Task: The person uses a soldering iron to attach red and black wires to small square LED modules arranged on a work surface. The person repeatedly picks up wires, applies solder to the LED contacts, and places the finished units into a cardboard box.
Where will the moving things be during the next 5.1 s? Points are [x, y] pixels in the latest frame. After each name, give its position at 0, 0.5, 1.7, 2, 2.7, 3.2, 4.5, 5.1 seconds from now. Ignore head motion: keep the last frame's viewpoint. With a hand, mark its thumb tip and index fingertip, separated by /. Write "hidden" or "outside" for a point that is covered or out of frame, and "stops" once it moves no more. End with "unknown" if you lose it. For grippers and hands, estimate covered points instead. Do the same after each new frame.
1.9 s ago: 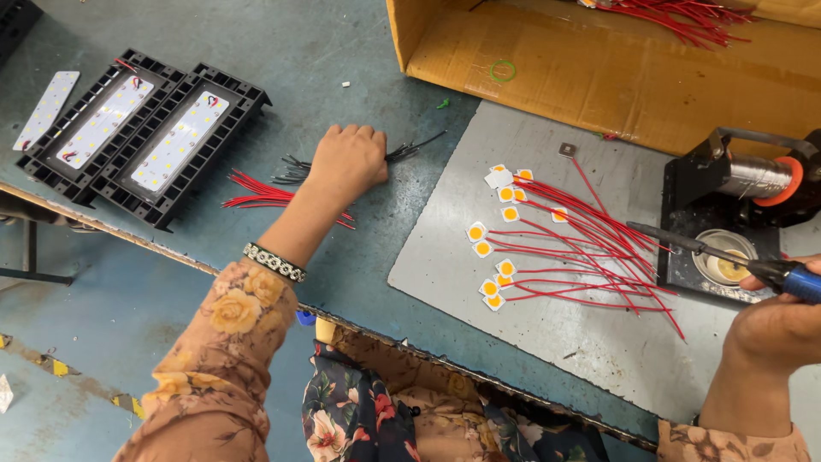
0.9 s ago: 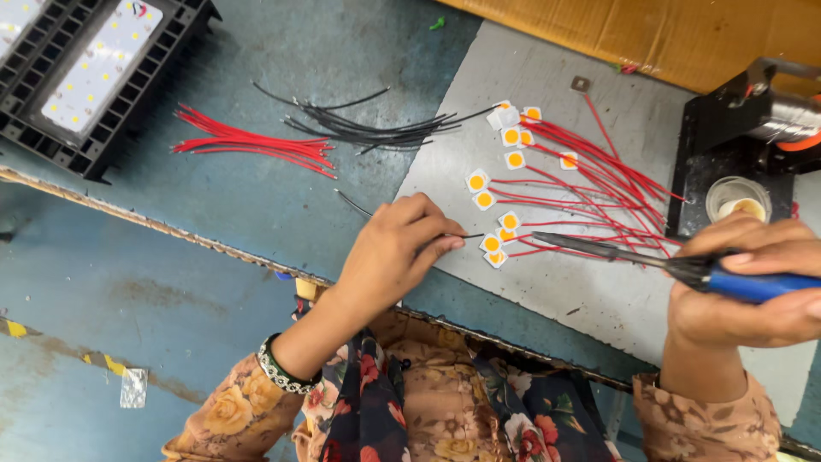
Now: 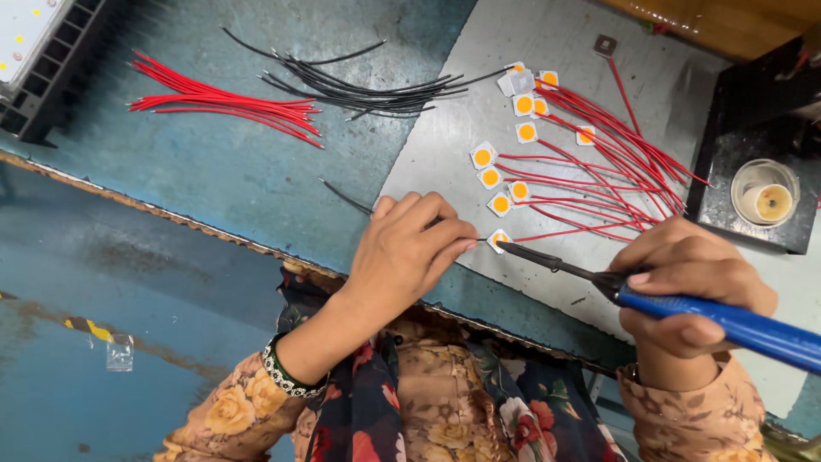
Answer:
blue soldering iron: [648, 299] [628, 300] [615, 300] [638, 295] [712, 257] [715, 260] [621, 264] [610, 267]
square LED module with red lead: [499, 240] [499, 240] [499, 240] [494, 243] [501, 258] stops
short black wire: [398, 223] [393, 220] [388, 223] [389, 228] [399, 259] stops
short black wire: hidden hidden hidden hidden [314, 70] [365, 13] [399, 188] [393, 193]
left hand: [472, 246]/[469, 237] [473, 247]/[471, 239] [468, 246]/[466, 243] [467, 248]/[463, 248] [363, 94]/[354, 83] [379, 15]/[372, 1] [472, 211]/[470, 202] [463, 211]/[470, 202]
right hand: [706, 320]/[658, 270] [660, 331]/[627, 273] [635, 333]/[621, 273] [678, 310]/[659, 275] [818, 280]/[744, 243] [795, 284]/[772, 235] [631, 275]/[624, 234] [600, 271]/[597, 232]

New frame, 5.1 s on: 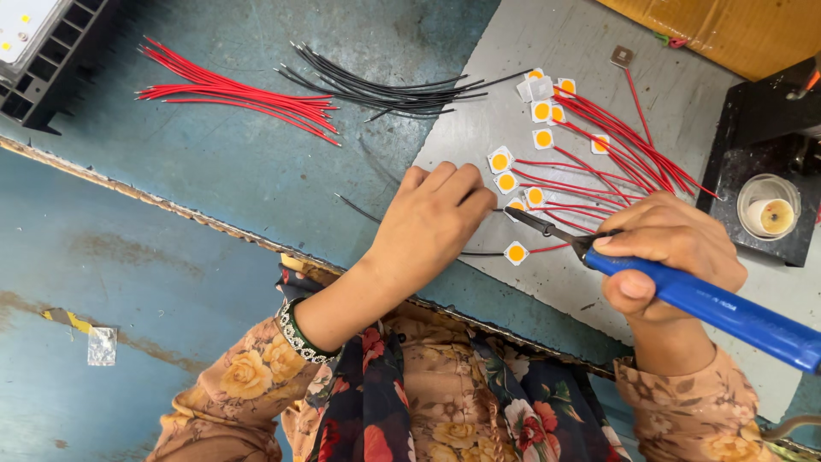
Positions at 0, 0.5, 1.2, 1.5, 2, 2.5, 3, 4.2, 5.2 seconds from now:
blue soldering iron: [629, 269] [621, 265] [758, 243] [768, 248] [763, 247] [742, 237] [749, 245] [654, 265] [634, 271]
square LED module with red lead: [516, 208] [516, 208] [511, 212] [515, 241] [519, 248] stops
square LED module with red lead: [535, 196] [535, 196] [535, 196] [535, 196] [527, 197] [508, 221] stops
short black wire: [410, 193] [402, 199] [413, 200] [419, 230] [426, 248] stops
short black wire: hidden hidden hidden hidden hidden hidden [384, 82] [422, 176] [418, 175]
short black wire: hidden hidden hidden hidden hidden hidden [392, 82] [409, 140] [409, 140]
left hand: [477, 214]/[484, 206] [478, 219]/[486, 203] [496, 232]/[495, 203] [501, 248]/[509, 222] [514, 219]/[524, 187] [490, 211]/[493, 189] [424, 106]/[422, 100] [482, 209]/[479, 202] [476, 206]/[477, 202]
right hand: [622, 272]/[614, 237] [620, 277]/[615, 237] outside/[789, 239] outside/[813, 241] outside/[800, 242] [816, 265]/[754, 232] outside/[769, 243] [674, 277]/[652, 235] [627, 277]/[617, 239]

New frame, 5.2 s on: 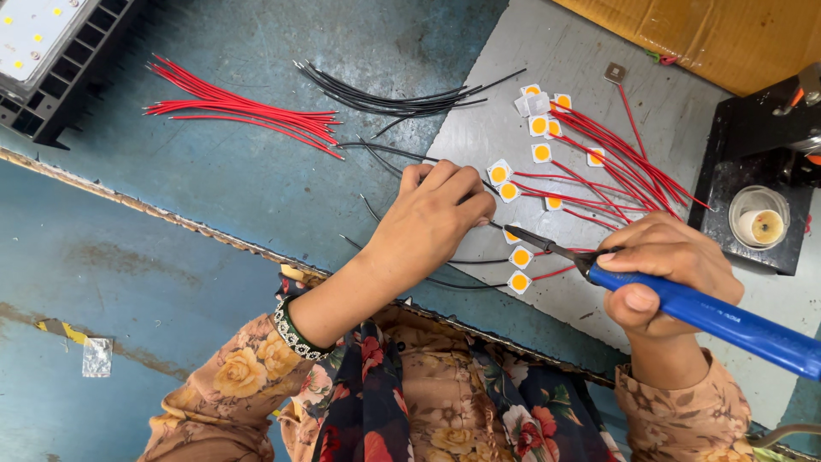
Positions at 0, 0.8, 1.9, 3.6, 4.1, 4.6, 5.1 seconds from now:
blue soldering iron: [635, 284] [624, 281] [739, 257] [721, 249] [711, 247] [707, 256] [631, 270]
square LED module with red lead: [512, 234] [512, 234] [516, 241] [511, 250] stops
short black wire: [423, 189] [425, 190] [421, 212] [429, 216] stops
short black wire: [417, 157] [417, 157] [417, 157] [425, 161] [392, 163] [435, 198] [427, 198]
left hand: [480, 219]/[481, 215] [475, 220]/[487, 207] [492, 235]/[493, 220] [441, 190]/[442, 168] [452, 166]/[453, 155] [481, 217]/[492, 209] [480, 216]/[484, 209]
right hand: [629, 289]/[618, 253] [618, 280]/[609, 250] outside/[779, 242] [750, 237]/[750, 244] [801, 277]/[742, 254] [805, 279]/[738, 241] [653, 279]/[651, 246]

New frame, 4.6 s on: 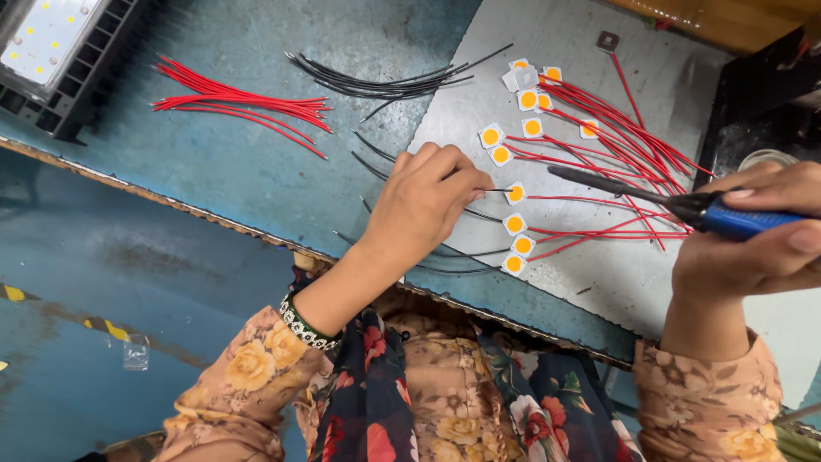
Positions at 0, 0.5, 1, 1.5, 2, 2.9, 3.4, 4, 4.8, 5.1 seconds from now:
blue soldering iron: [718, 216] [636, 234] [630, 233] [620, 230] [616, 229] [612, 226] [607, 227] [608, 225] [668, 207] [705, 204]
square LED module with red lead: [516, 193] [516, 193] [516, 193] [516, 193] [516, 193] [516, 193] [516, 193] [516, 193] [516, 193] [502, 213]
short black wire: [430, 177] [422, 178] [418, 177] [416, 181] [413, 186] [410, 190] [410, 194] [411, 194] [408, 191] [412, 220]
left hand: [478, 193]/[488, 183] [477, 192]/[480, 184] [475, 189]/[478, 185] [468, 189]/[478, 183] [467, 190]/[476, 181] [466, 189]/[471, 184] [467, 193]/[475, 177] [465, 191]/[475, 176] [464, 188]/[474, 170] [465, 217]/[467, 204]
right hand: outside/[751, 197] [658, 241]/[657, 208] [642, 240]/[641, 209] [626, 227]/[623, 199] [622, 222]/[619, 198] [605, 211]/[610, 195] [602, 219]/[618, 191] [597, 215]/[613, 191] [721, 204]/[697, 193] [797, 211]/[734, 192]

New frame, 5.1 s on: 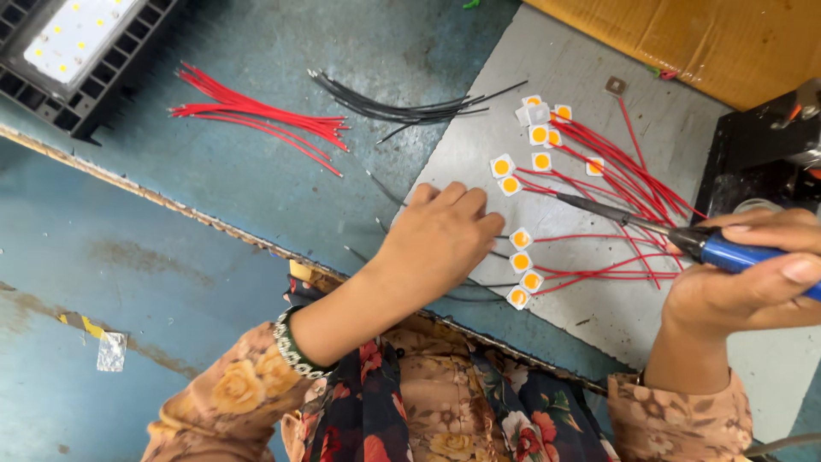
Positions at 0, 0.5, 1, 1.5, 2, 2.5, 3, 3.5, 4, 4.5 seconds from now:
blue soldering iron: [718, 249] [738, 246] [738, 243] [762, 239] [692, 241] [651, 252] [640, 250] [636, 248] stops
square LED module with red lead: [509, 185] [507, 195] [512, 211] stops
short black wire: hidden hidden [402, 98] [438, 140] [439, 198] [437, 199] [432, 199] [429, 201] stops
left hand: [484, 239]/[487, 227] [487, 195]/[495, 181] [446, 117]/[441, 99] [475, 159]/[477, 145] [487, 210]/[485, 198] [471, 218]/[480, 203] [481, 218]/[479, 205] [479, 216]/[480, 205] [473, 218]/[478, 204] [472, 218]/[479, 203]
right hand: [808, 263]/[745, 240] outside/[756, 242] outside/[757, 244] outside/[768, 231] [735, 245]/[691, 214] [648, 253]/[630, 221] [632, 250]/[619, 220] [629, 246]/[617, 217] [631, 245]/[617, 218] [634, 241]/[625, 216]

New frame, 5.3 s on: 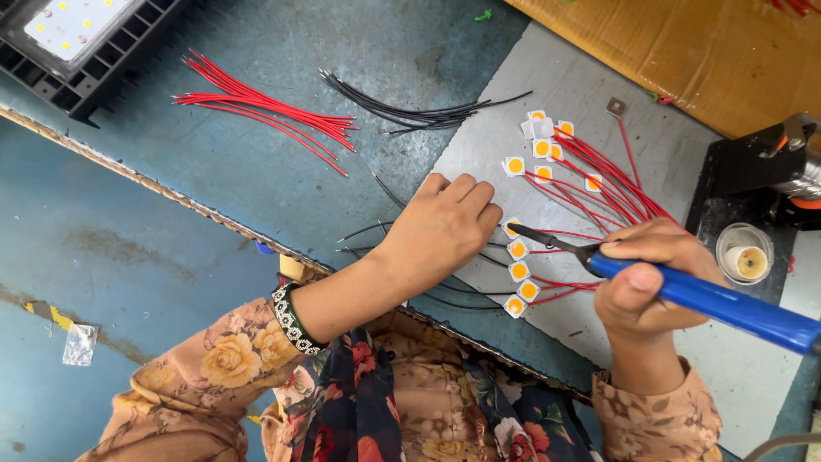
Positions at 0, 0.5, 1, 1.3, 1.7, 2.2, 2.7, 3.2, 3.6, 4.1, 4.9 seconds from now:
blue soldering iron: [635, 271] [633, 271] [742, 250] [786, 229] [773, 216] [786, 221] outside outside outside outside [792, 229]
square LED module with red lead: [514, 166] [514, 166] [514, 166] [514, 166] [514, 166] [514, 166] [519, 165] [523, 165] [527, 165] [530, 180] [518, 191]
square LED module with red lead: hidden hidden hidden hidden hidden hidden hidden hidden hidden [538, 136] [541, 169]
short black wire: [430, 218] [431, 220] [428, 220] [447, 202] [443, 220] stops
left hand: [478, 229]/[478, 222] [481, 230]/[481, 222] [469, 230]/[473, 221] [479, 224]/[486, 210] [482, 207]/[500, 193] [524, 203]/[537, 173] [523, 181]/[531, 167] [534, 186]/[553, 163] [521, 181]/[541, 149] [533, 192]/[539, 157] [525, 170]/[557, 159]
right hand: [640, 272]/[629, 244] [636, 270]/[625, 243] [811, 264]/[768, 237] [806, 222]/[769, 195] [799, 203]/[768, 187] [793, 213]/[785, 188] outside outside outside outside [820, 310]/[759, 274]

